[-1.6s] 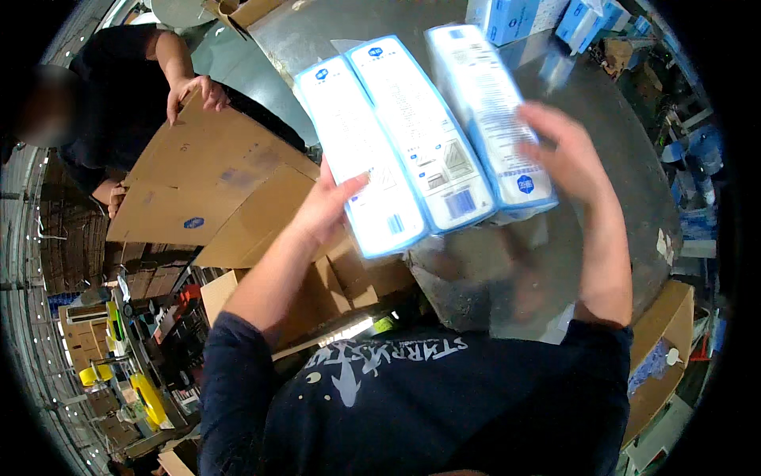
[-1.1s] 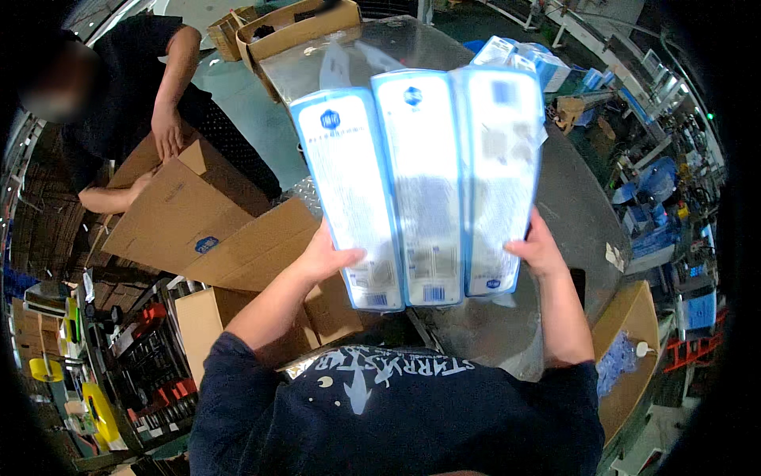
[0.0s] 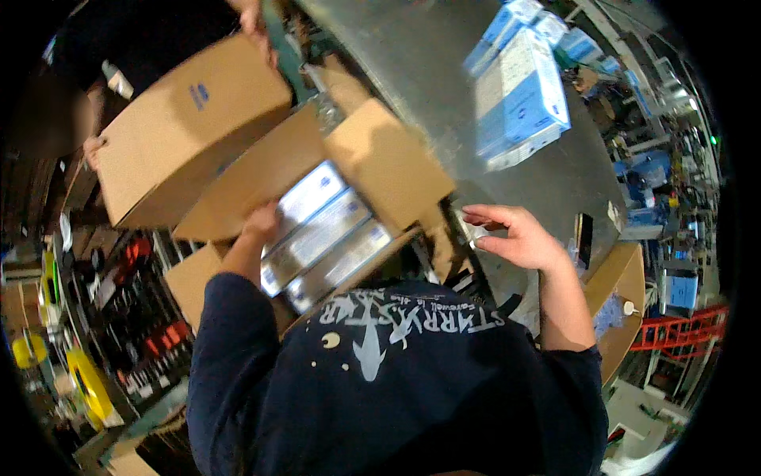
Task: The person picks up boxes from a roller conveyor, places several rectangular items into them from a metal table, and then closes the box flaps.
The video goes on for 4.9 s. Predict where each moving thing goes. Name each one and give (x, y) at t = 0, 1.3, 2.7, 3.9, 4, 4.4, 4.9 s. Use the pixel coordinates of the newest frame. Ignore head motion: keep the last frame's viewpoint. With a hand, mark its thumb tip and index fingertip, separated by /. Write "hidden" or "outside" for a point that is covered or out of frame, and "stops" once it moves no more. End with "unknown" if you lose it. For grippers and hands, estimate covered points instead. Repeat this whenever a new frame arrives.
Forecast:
blue and white tissue pack: (304, 202) (342, 221) (342, 221) hidden hidden hidden hidden
blue and white tissue pack: (521, 98) (521, 98) (452, 92) (261, 212) stops
blue and white tissue pack: (499, 36) (504, 31) (541, 130) (290, 230) (293, 229) (289, 243) (289, 243)
blue and white tissue pack: hidden (524, 23) (584, 162) (326, 248) (324, 255) (326, 266) (326, 266)
brown cardboard box: (312, 226) (312, 226) (312, 226) (312, 226) (312, 226) (312, 226) (298, 237)
small clear plastic packet: hidden hidden hidden (546, 246) (543, 222) (327, 225) hidden
right hand: (484, 243)/(473, 208) (532, 64)/(540, 69) (542, 225)/(549, 188) (548, 237)/(554, 236) (545, 227)/(546, 229) (343, 218)/(335, 216) (378, 266)/(357, 258)

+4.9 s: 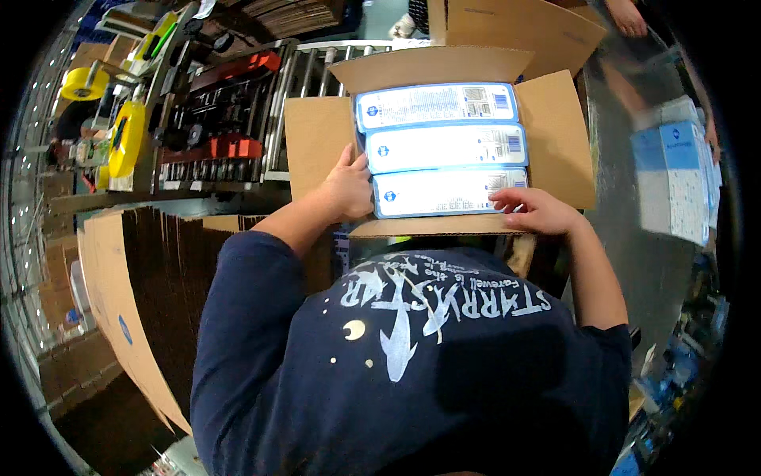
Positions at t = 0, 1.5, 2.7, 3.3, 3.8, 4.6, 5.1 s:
brown cardboard box: (440, 149) (454, 150) (229, 89) (189, 120) hidden hidden hidden
brown cardboard box: (119, 315) (119, 315) (119, 315) (132, 324) (95, 444) (395, 133) (379, 124)
left hand: (365, 199)/(363, 191) (389, 101)/(388, 91) (236, 95)/(216, 79) (149, 248)/(128, 221) (57, 354)/(39, 349) (336, 64)/(283, 28) (357, 193)/(372, 149)
right hand: (506, 222)/(492, 202) (523, 156)/(535, 146) (390, 160)/(399, 166) (467, 202)/(467, 198) (480, 154)/(475, 137) (547, 198)/(528, 162) (470, 164)/(461, 131)

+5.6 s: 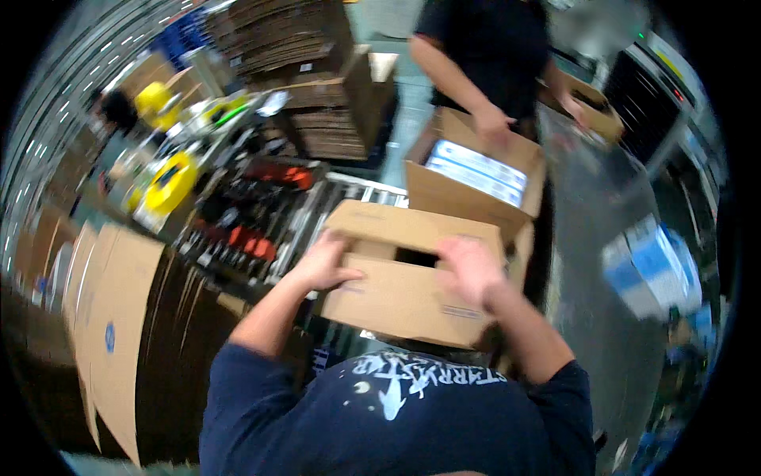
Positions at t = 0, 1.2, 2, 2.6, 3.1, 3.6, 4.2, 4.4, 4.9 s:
brown cardboard box: (410, 271) (439, 277) (449, 283) (466, 273) (478, 262) stops
blue and white tissue pack: hidden (644, 267) (644, 267) (644, 267) (643, 272) (628, 275) (628, 275) (628, 275) (615, 272)
blue and white tissue pack: hidden hidden (650, 208) (650, 208) (650, 208) (644, 218) (648, 274) (648, 274) (640, 271)
blue and white tissue pack: hidden hidden (683, 271) (683, 271) (683, 271) (683, 271) (678, 281) (670, 279) (659, 277)
left hand: (359, 278)/(352, 241) (363, 284)/(361, 257) (374, 309)/(367, 284) (529, 315)/(544, 296) (511, 332)/(535, 313) (510, 338)/(528, 318) (508, 339)/(530, 320) (509, 339)/(530, 320) (522, 299)/(534, 296)
right hand: (449, 269)/(447, 245) (537, 313)/(541, 285) (502, 330)/(507, 312) (539, 340)/(541, 327) (641, 274)/(656, 254) (649, 248)/(654, 245) (665, 263)/(677, 261) (659, 264)/(676, 251) (646, 285)/(659, 270)

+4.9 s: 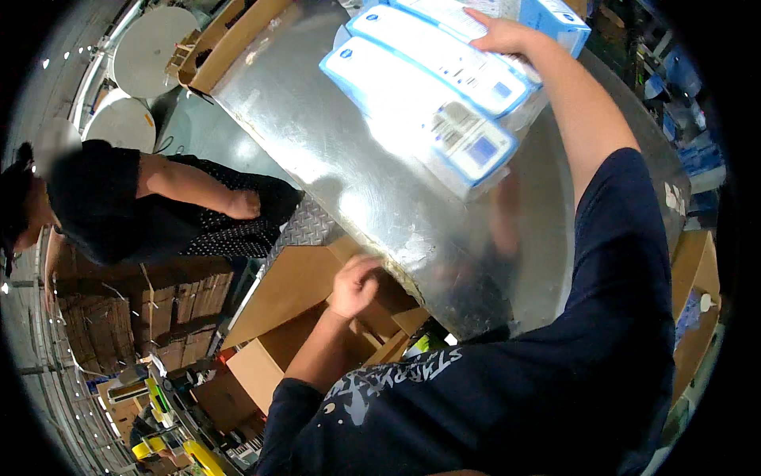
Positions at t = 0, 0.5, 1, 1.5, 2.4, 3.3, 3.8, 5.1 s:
blue and white tissue pack: (416, 109) (367, 242) (309, 227) (102, 280) (315, 330) stops
blue and white tissue pack: (442, 57) (434, 224) (405, 246) (214, 330) (349, 321) (333, 357) (333, 357) hidden
blue and white tissue pack: (470, 26) (498, 199) (537, 189) (516, 228) (366, 359) (366, 359) (366, 359) hidden
blue and white tissue pack: hidden hidden hidden hidden hidden hidden (382, 8) outside
small clear plastic packet: hidden hidden hidden hidden (615, 270) (378, 315) hidden hidden
left hand: (375, 277)/(380, 259) (379, 295)/(368, 256) (356, 309)/(353, 249) (202, 359)/(198, 333) (350, 351)/(336, 333) (406, 336)/(406, 319) (389, 344)/(387, 338) (393, 217)/(376, 185)
right hand: (473, 49)/(464, 13) (512, 226)/(503, 155) (526, 285)/(513, 199) (383, 380)/(379, 351) (623, 274)/(627, 268) (390, 329)/(388, 322) (408, 342)/(401, 328) (439, 33)/(436, 26)

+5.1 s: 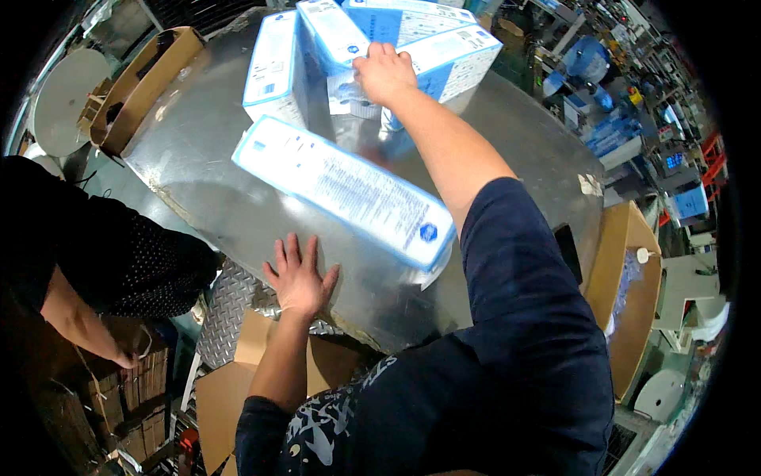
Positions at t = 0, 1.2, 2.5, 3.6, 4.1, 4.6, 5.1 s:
brown cardboard box: (262, 393) (262, 393) (262, 393) (296, 423) (297, 419) (297, 423) (293, 443)
blue and white tissue pack: (345, 193) (385, 307) (260, 423) stops
blue and white tissue pack: (339, 48) (487, 337) outside outside outside outside (294, 472)
blue and white tissue pack: (449, 65) (499, 253) (329, 459) stops
left hand: (333, 270)/(310, 241) (395, 355)/(379, 311) (269, 460)/(242, 452) outside outside outside (298, 468)/(279, 468)
right hand: (366, 79)/(362, 71) (505, 244)/(486, 232) (334, 449)/(314, 425) (332, 416)/(313, 405) (315, 414)/(310, 412) (303, 428)/(302, 423) (319, 421)/(302, 406)

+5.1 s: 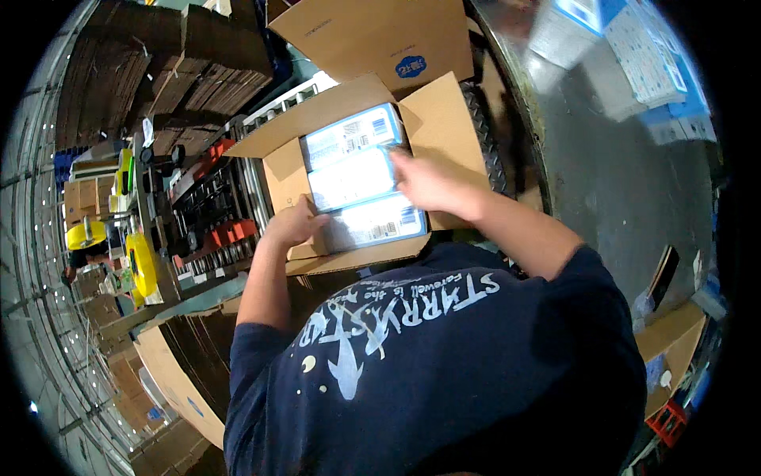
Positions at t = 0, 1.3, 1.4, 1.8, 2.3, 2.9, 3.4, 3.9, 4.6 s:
brown cardboard box: (357, 178) (232, 169) (203, 178) (214, 177) (183, 190) (188, 206) (188, 206) hidden hidden
brown cardboard box: (181, 387) (181, 387) (181, 387) (181, 387) (181, 387) (181, 387) (208, 408) outside (199, 302)
left hand: (319, 219)/(297, 208) (241, 148)/(230, 140) (227, 156)/(214, 151) (240, 154)/(224, 147) (207, 170)/(193, 163) (189, 221)/(172, 218) (203, 365)/(186, 358) (159, 375)/(138, 376) (124, 259)/(142, 249)
right hand: (406, 179)/(403, 153) (308, 137)/(330, 108) (267, 143)/(282, 112) (284, 135)/(295, 110) (241, 152)/(252, 130) (414, 208)/(416, 205) (468, 180)/(465, 173) (388, 179)/(348, 141) (404, 207)/(378, 187)

